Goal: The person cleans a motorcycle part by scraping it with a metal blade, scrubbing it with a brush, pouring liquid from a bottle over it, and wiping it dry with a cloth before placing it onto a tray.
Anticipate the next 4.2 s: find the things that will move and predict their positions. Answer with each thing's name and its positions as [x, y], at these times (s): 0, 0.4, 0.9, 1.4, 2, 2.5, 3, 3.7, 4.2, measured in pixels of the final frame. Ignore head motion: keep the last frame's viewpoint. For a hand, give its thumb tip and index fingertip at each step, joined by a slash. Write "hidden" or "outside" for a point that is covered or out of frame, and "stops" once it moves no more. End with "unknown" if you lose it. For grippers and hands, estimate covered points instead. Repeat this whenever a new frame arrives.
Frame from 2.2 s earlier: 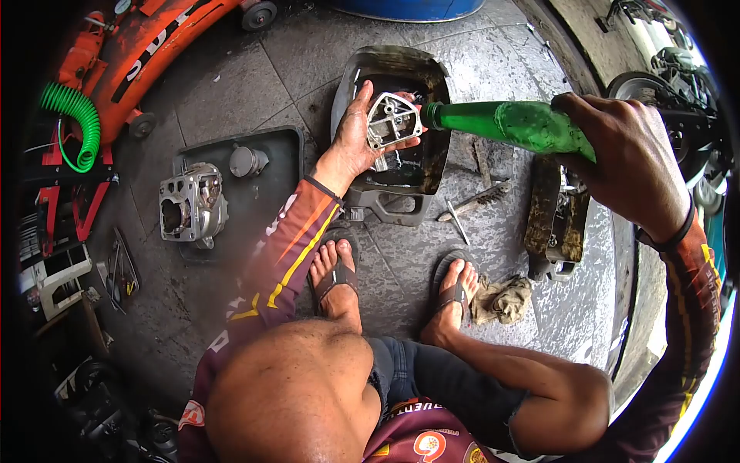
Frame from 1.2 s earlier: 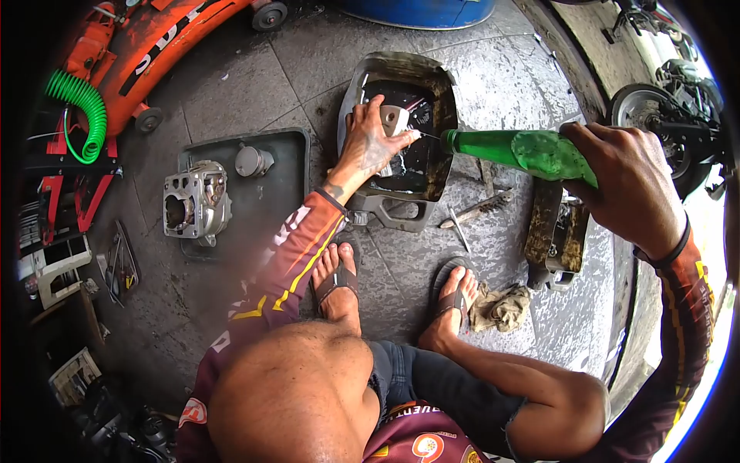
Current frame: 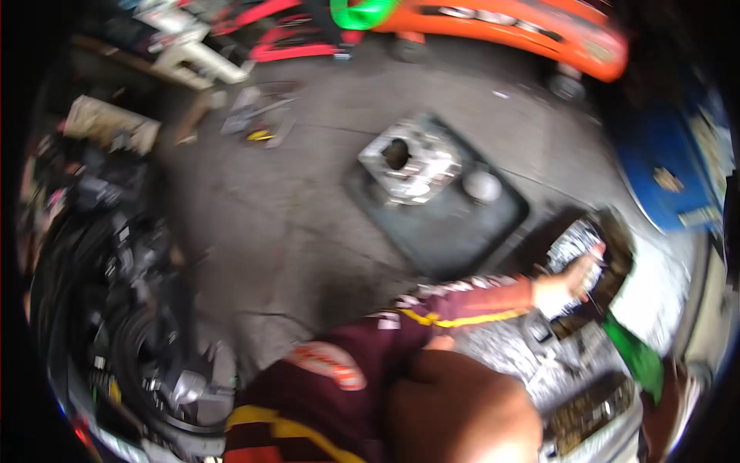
small silver metal engine cover: [582, 275] [594, 276] [598, 271] [591, 268] [592, 269] [592, 270] [591, 280] [594, 289] [588, 298]
green plastic bottle: [634, 357] [650, 347] [645, 343] [640, 353] [639, 359] [644, 354] [648, 355] [646, 359] [641, 355]
left hand: [596, 245]/[601, 251] [598, 253]/[595, 257] [601, 258]/[602, 254] [594, 259]/[596, 260] [597, 265]/[599, 254] [596, 264]/[598, 257] [590, 284]/[600, 272] [589, 293]/[591, 283] [603, 292]/[595, 289]
right hand: [648, 403]/[669, 359] [661, 382]/[676, 356] [657, 374]/[672, 350] [649, 386]/[665, 360] stops

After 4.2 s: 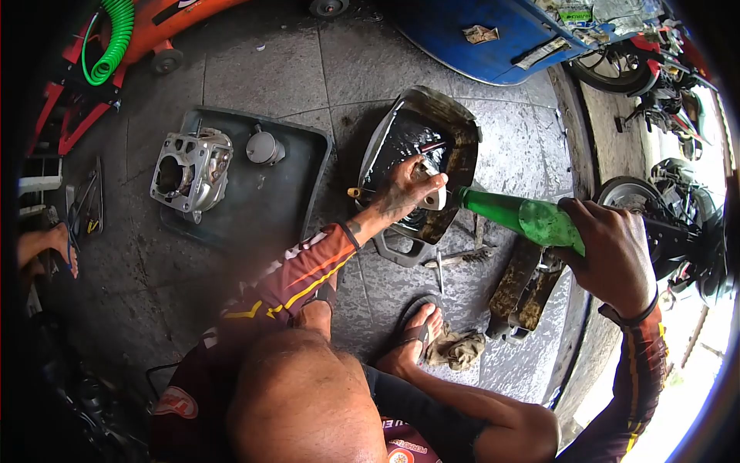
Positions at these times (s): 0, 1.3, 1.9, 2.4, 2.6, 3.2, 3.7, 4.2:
small silver metal engine cover: [431, 189] [433, 192] [425, 191] [428, 185] [425, 179] [420, 168] [423, 167] [418, 172]
left hand: [443, 174]/[436, 175] [450, 190]/[435, 184] [441, 172]/[423, 184] [426, 163]/[425, 169] [423, 157]/[423, 160] [424, 160]/[422, 154] [407, 137]/[432, 149] [414, 146]/[430, 154]

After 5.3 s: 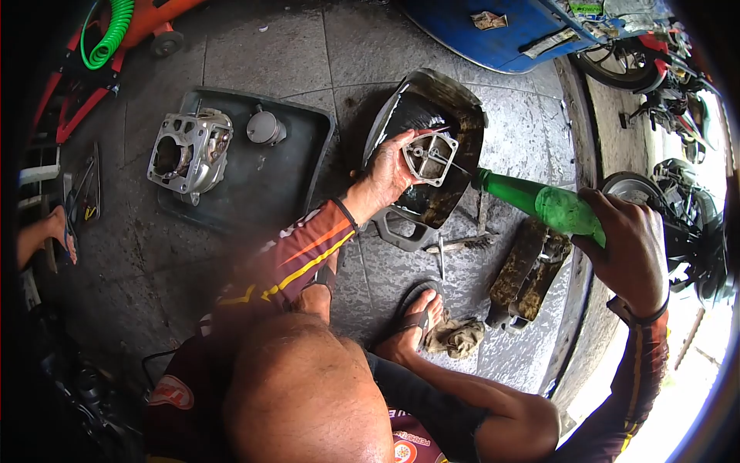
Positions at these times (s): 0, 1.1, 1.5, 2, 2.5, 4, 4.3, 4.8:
green plastic bottle: [546, 205] [537, 213] [545, 205] [554, 210] [549, 217] [541, 230] [549, 227] [542, 224]
left hand: [410, 126]/[432, 131] [416, 136]/[448, 136] [423, 134]/[447, 133] [414, 122]/[444, 131] [418, 131]/[442, 140] [420, 120]/[456, 144] [402, 109]/[449, 134] [416, 117]/[445, 134]
right hand: [585, 235]/[589, 204] [576, 240]/[577, 203] [586, 241]/[588, 202] [591, 242]/[597, 204] [587, 251]/[594, 213] [579, 262]/[585, 225] [583, 264]/[590, 223] [576, 256]/[584, 216]

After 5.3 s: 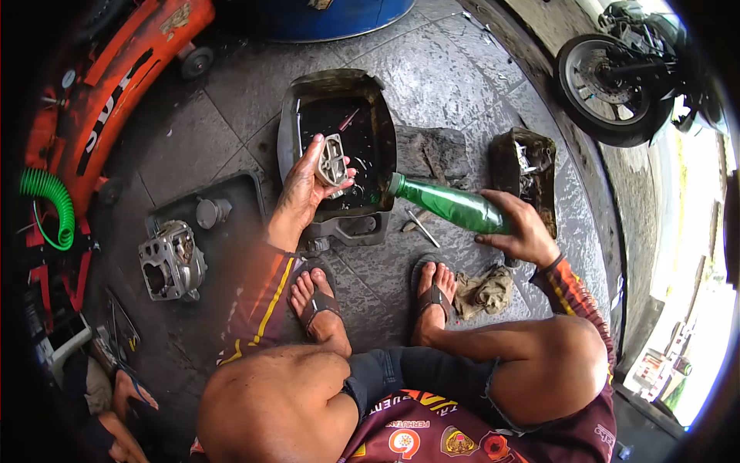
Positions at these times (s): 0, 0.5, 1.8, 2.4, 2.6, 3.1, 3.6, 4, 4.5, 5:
small silver metal engine cover: [332, 163] [327, 141] [318, 160] [328, 159] [339, 158] [345, 157] [353, 156] [363, 155] [365, 171] [363, 183]
green plastic bottle: [457, 207] [509, 202] [494, 123] stops
dirty beige cloth: [483, 293] [483, 293] [483, 293] [481, 299] [505, 268] [361, 108] [343, 123] [386, 101] [362, 103] [352, 110]
left hand: [315, 137]/[337, 144] [301, 110]/[336, 121] [296, 131]/[326, 141] [294, 134]/[335, 136] [299, 132]/[347, 134] [355, 134]/[346, 99] [318, 137]/[324, 105] [307, 125]/[348, 91] [317, 150]/[352, 120] [319, 154]/[333, 106]
right hand: [482, 241]/[484, 190] [474, 211]/[502, 186] [495, 208]/[508, 188] [502, 298]/[497, 302] [539, 263]/[515, 262] [385, 84]/[381, 57] [345, 97]/[381, 75] [411, 88]/[438, 93] [376, 63]/[401, 50] [359, 56]/[395, 36]

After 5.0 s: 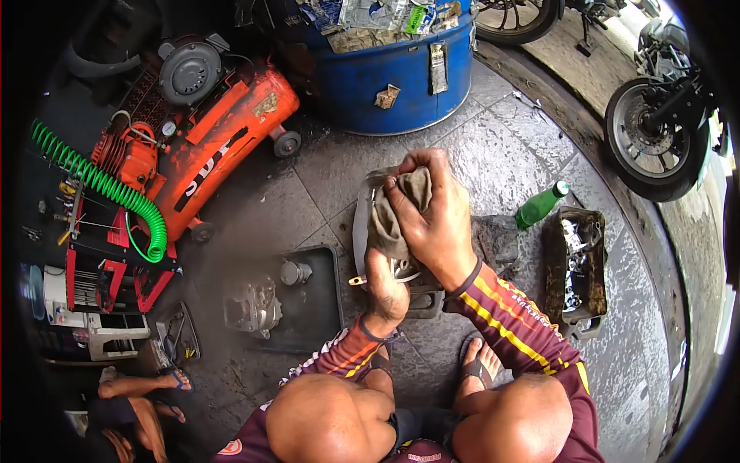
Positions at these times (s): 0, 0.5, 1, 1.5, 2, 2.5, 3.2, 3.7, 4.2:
small silver metal engine cover: [404, 266] [406, 256] [409, 244] [377, 226] [385, 227] [391, 228] [423, 285] [418, 295] hidden
dirty beige cloth: [397, 212] [385, 241] [479, 175] [472, 188] [396, 244] [380, 275] [420, 212] [454, 186] [460, 265]
left hand: [371, 243]/[386, 207] [368, 234]/[377, 205] [361, 225]/[417, 201] [333, 211]/[380, 190] [367, 220]/[389, 198] [370, 215]/[405, 235] [405, 235]/[421, 258] [407, 232]/[421, 270] [421, 235]/[428, 211]
right hand: [390, 178]/[415, 160] [377, 231]/[375, 175] [488, 149]/[486, 131] [490, 167]/[527, 151] [404, 242]/[417, 216] [371, 267]/[399, 251] [410, 195]/[428, 179] [428, 184]/[444, 170] [407, 241]/[423, 208]

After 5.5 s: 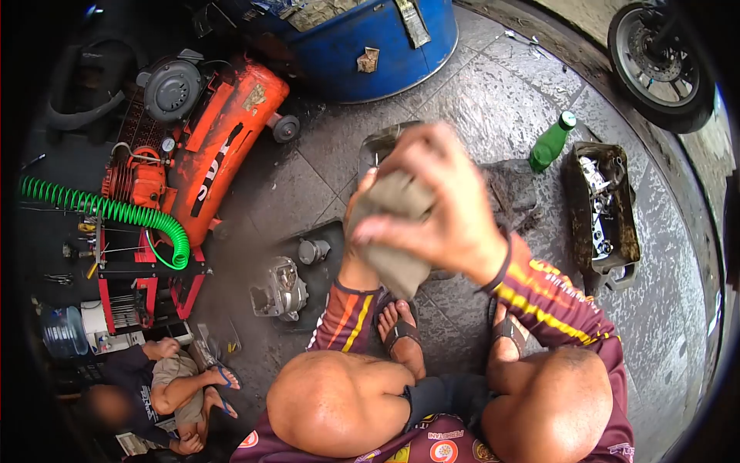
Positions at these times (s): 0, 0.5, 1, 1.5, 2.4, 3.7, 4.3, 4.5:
small silver metal engine cover: hidden [386, 225] [430, 247] [433, 250] [440, 256] [418, 242] hidden hidden
dirty beige cloth: [394, 226] [425, 164] [396, 174] [384, 212] [413, 173] [413, 158] [389, 225] [402, 189]
left hand: [375, 178]/[396, 196] [369, 176]/[387, 191] [423, 196]/[419, 199] [384, 175]/[398, 185] [425, 198]/[427, 190] [389, 195]/[404, 188] [370, 162]/[409, 153] [390, 197]/[407, 182]
right hand: [363, 222]/[397, 174] [400, 140]/[439, 124] [372, 141]/[410, 128] [355, 179]/[390, 159] [392, 133]/[417, 125] [399, 121]/[414, 106] [374, 199]/[393, 167] [383, 165]/[410, 145]

